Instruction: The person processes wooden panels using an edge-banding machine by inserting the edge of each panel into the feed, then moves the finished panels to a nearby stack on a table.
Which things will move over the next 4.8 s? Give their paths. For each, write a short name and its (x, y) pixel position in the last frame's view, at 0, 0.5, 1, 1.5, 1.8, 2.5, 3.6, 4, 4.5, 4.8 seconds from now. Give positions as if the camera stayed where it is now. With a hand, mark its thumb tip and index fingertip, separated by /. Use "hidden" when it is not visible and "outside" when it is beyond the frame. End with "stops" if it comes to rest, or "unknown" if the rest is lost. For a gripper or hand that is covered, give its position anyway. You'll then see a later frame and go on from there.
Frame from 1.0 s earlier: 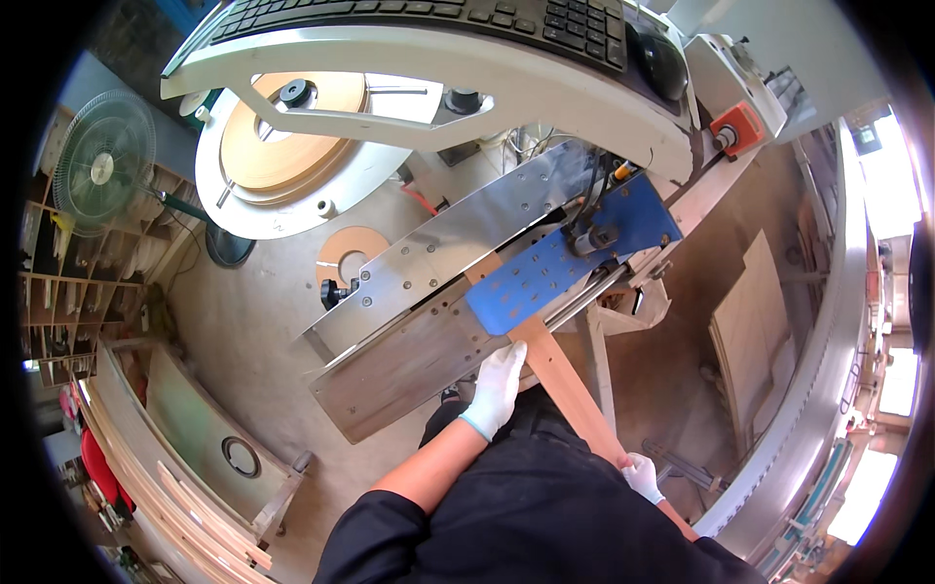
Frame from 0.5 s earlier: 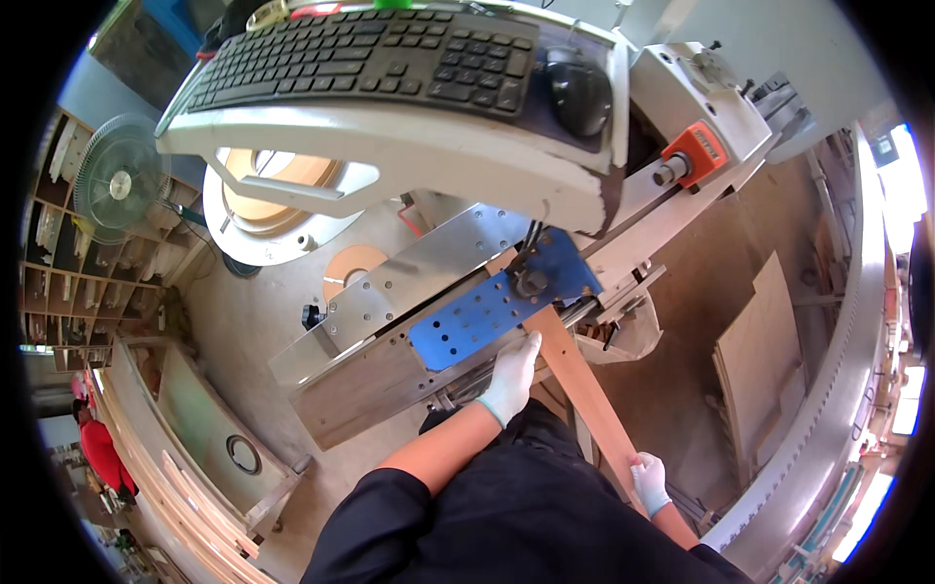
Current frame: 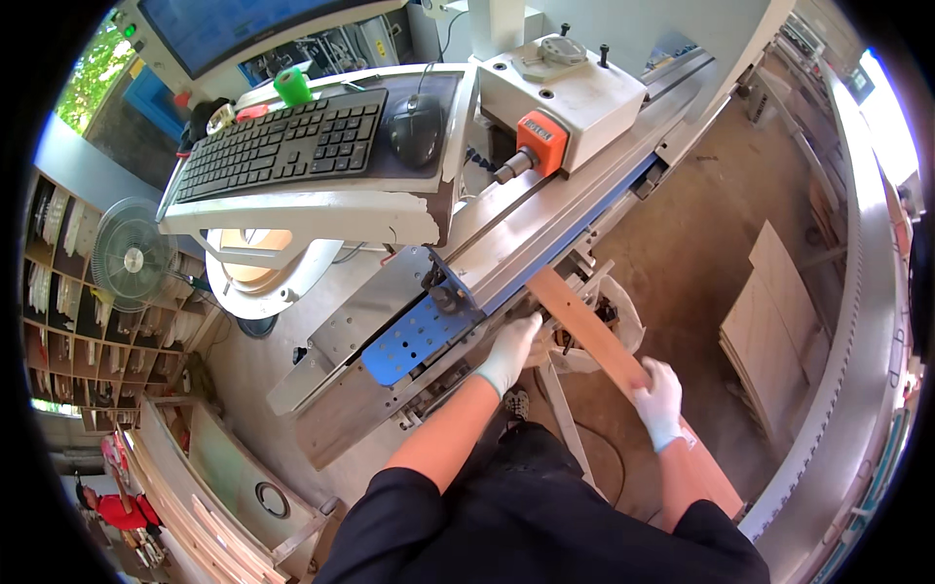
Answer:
long narrow wooden panel: (621, 368) (769, 163) stops
short wooden panel with white label: (231, 536) (231, 536) (231, 536) (227, 537) (245, 554) (334, 485) (421, 428) (447, 400) (505, 354) (550, 333)
left hand: (535, 314)/(544, 327) (394, 480)/(395, 481) (340, 560)/(343, 560) (275, 567)/(265, 572) (292, 567)/(289, 569) (405, 540)/(404, 516) (400, 406)/(414, 400) (427, 384)/(444, 385) (475, 336)/(488, 337) (497, 297)/(510, 301)
right hand: (633, 379)/(643, 364) (485, 451)/(478, 444) (482, 468)/(477, 466) (487, 488)/(482, 483) (436, 508)/(435, 499) (389, 526)/(378, 498) (508, 477)/(520, 484) (532, 447)/(545, 461) (573, 397)/(581, 411) (612, 354)/(611, 361)

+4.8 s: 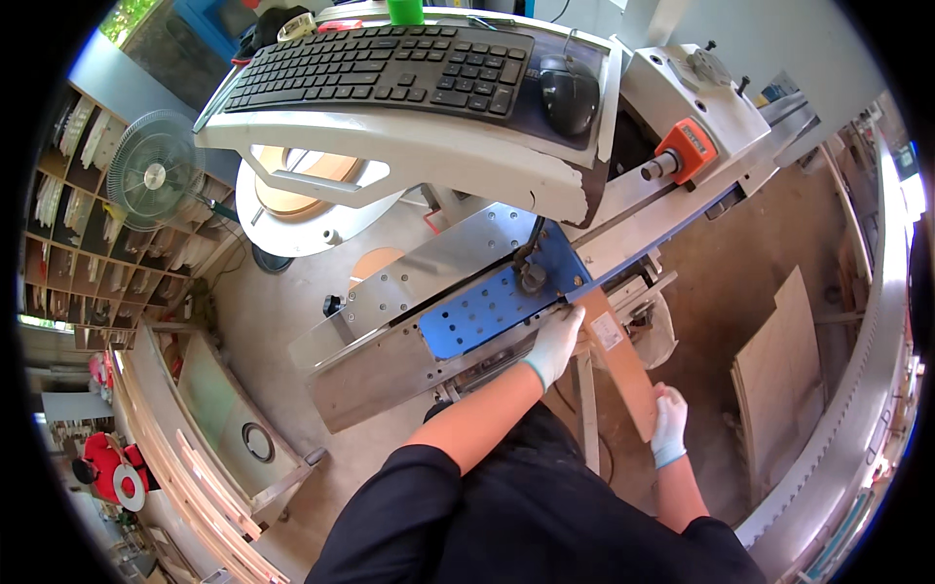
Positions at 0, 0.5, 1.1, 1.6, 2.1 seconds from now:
short wooden panel with white label: (617, 355) (670, 337) hidden hidden hidden
short wooden panel with white label: (215, 482) (215, 482) (215, 482) (216, 481) (238, 506)
left hand: (575, 303)/(582, 309) (500, 400)/(502, 405) (316, 508)/(321, 510) (258, 498)/(252, 509) (277, 503)/(281, 501)
right hand: (655, 385)/(651, 392) (572, 373)/(569, 360) (441, 462)/(442, 454) (483, 432)/(488, 429) (411, 465)/(411, 456)

